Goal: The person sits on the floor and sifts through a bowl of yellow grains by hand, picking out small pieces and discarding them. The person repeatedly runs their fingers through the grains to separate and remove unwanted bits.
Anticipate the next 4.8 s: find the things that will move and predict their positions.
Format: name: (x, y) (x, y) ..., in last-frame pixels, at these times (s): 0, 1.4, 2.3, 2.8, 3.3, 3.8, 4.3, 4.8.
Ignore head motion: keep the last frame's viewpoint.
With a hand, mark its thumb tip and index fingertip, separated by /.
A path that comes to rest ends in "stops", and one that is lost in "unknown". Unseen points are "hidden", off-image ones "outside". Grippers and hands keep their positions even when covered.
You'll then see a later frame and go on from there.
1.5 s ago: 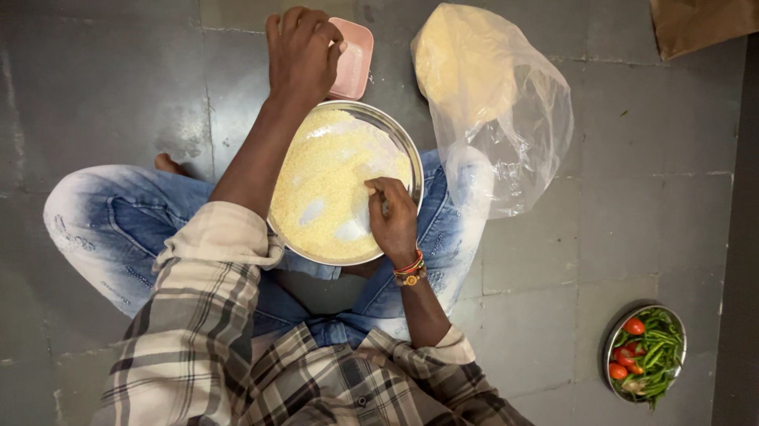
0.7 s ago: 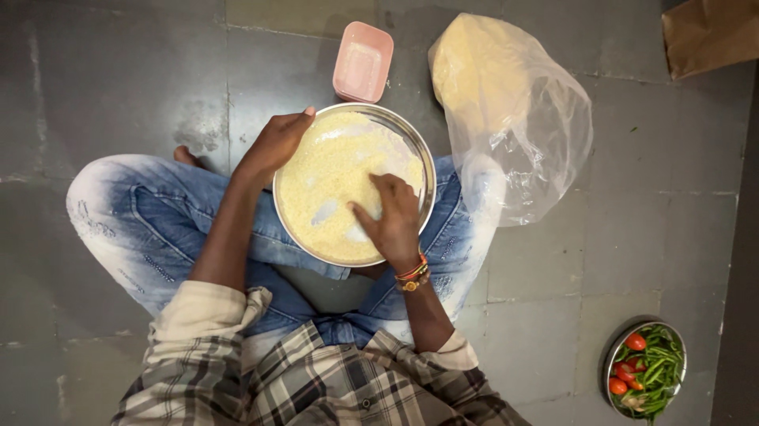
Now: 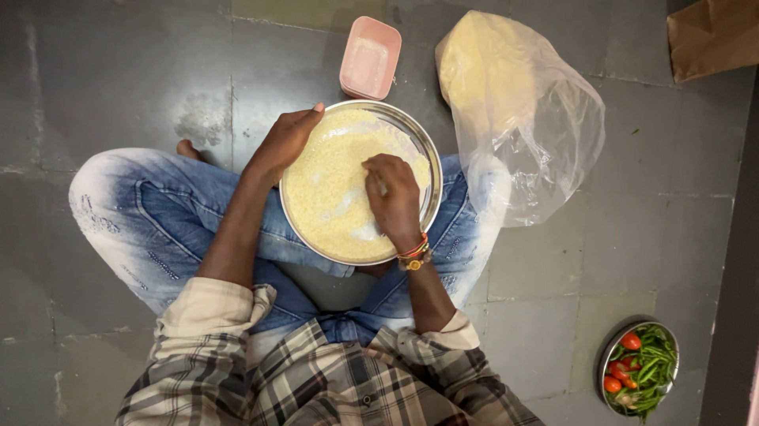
right hand: (369, 176)/(367, 164) (374, 183)/(367, 186) (361, 187)/(365, 168) (346, 192)/(347, 183) (341, 235)/(339, 218) (367, 196)/(369, 184) (374, 186)/(381, 184) (385, 186)/(377, 174)

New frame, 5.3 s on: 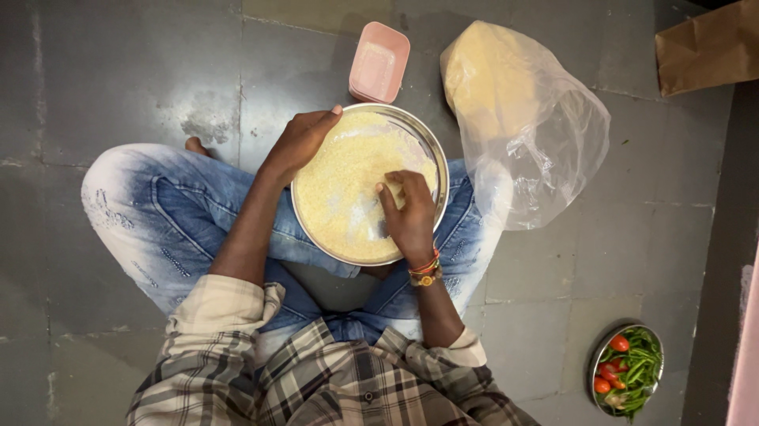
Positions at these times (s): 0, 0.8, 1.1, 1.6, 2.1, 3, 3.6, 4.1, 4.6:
left hand: (338, 109)/(347, 128) (348, 141)/(347, 121) (342, 146)/(346, 121) (350, 147)/(347, 122) (342, 114)/(343, 119) (348, 148)/(341, 124) (359, 157)/(342, 105) (393, 209)/(401, 165) (398, 211)/(403, 166)
right hand: (379, 190)/(391, 177) (398, 181)/(391, 163) (408, 173)/(413, 160) (369, 185)/(367, 168) (355, 147)/(360, 119) (379, 218)/(400, 176) (379, 194)/(381, 182) (414, 182)/(414, 175) (418, 183)/(417, 175)

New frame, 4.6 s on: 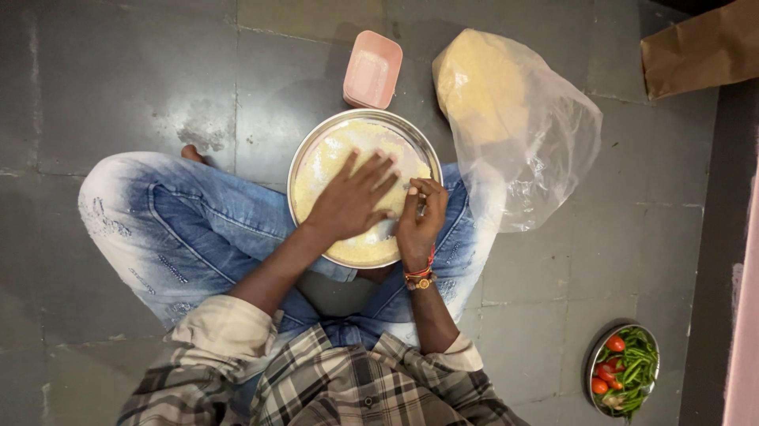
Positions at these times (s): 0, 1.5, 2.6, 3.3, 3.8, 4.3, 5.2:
left hand: (394, 217)/(397, 172) (384, 165)/(362, 176) (315, 103)/(325, 142) (302, 101)/(335, 137) (306, 102)/(329, 143) stops
right hand: (413, 189)/(412, 181) (408, 189)/(408, 183) (366, 157)/(385, 131) (377, 208)/(375, 196) (393, 201)/(388, 194) (404, 203)/(398, 191) (350, 201)/(350, 195)

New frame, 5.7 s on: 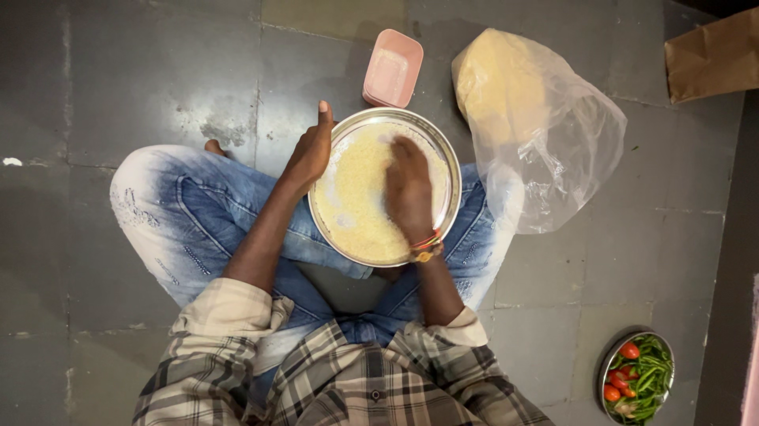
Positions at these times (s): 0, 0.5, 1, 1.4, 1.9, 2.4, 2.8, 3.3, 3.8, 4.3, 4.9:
round steel plate of yellow grains: (384, 187) (384, 188) (385, 181) (388, 155) (393, 134) (384, 163) (389, 175) (390, 173) (383, 174) (382, 158) (383, 157)
left hand: (324, 103)/(340, 148) (327, 105)/(340, 141) (337, 119)/(343, 129) (308, 113)/(323, 119) (301, 101)/(320, 108) (318, 117)/(330, 124) (341, 112)/(350, 123) (337, 64)/(343, 81) (342, 67)/(370, 102) (345, 83)/(354, 94) (343, 83)/(354, 95)
right hand: (386, 167)/(393, 142) (384, 198)/(394, 165) (420, 193)/(425, 176) (433, 173)/(437, 157) (461, 143)/(463, 128) (433, 157)/(434, 144) (422, 161)/(426, 150) (419, 162)/(422, 150) (379, 196)/(392, 159) (400, 178)/(412, 153) (383, 207)/(385, 184)

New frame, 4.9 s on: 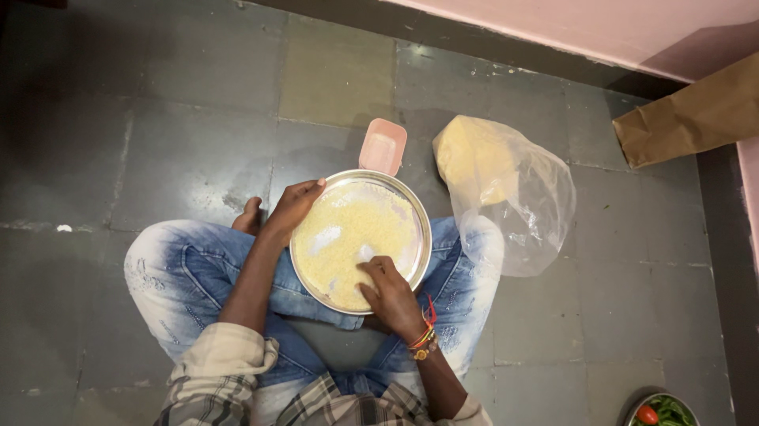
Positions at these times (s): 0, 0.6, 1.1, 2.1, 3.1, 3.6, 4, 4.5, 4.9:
right hand: (359, 287)/(360, 265) (385, 259)/(383, 247) (365, 240)/(369, 232) (385, 240)/(386, 233) (393, 243)/(385, 239) (387, 246)/(388, 237) (379, 242)/(380, 237) (332, 258)/(346, 221) (365, 258)/(372, 228)

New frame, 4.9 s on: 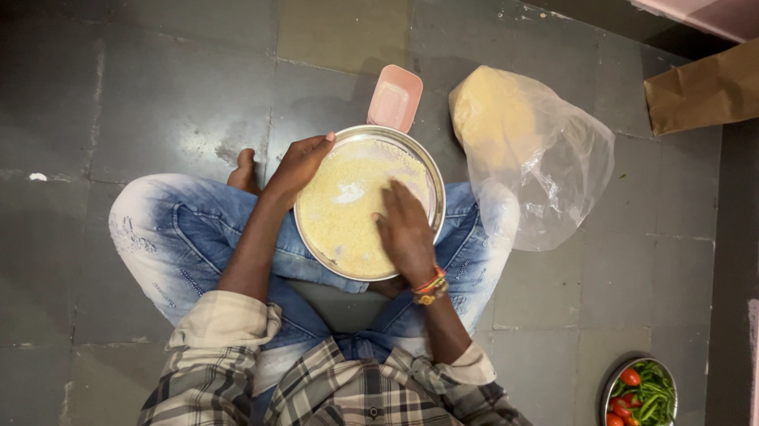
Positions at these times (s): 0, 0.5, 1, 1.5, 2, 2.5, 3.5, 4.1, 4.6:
small pink plastic container: (395, 99) (395, 99) (395, 99) (395, 99) (395, 99) (396, 103) (297, 114) (289, 113) (289, 113)
left hand: (332, 137)/(338, 145) (326, 135)/(337, 152) (326, 137)/(338, 153) (326, 136)/(337, 155) (354, 107)/(346, 124) (366, 121)/(359, 115) (264, 110)/(254, 106) (318, 130)/(323, 125) (298, 129)/(325, 151)
right hand: (374, 216)/(384, 185) (361, 239)/(357, 221) (371, 222)/(368, 210) (384, 208)/(389, 201) (383, 213)/(388, 202) (381, 215)/(384, 203) (385, 215)/(389, 204) (379, 215)/(384, 203) (355, 225)/(356, 214)

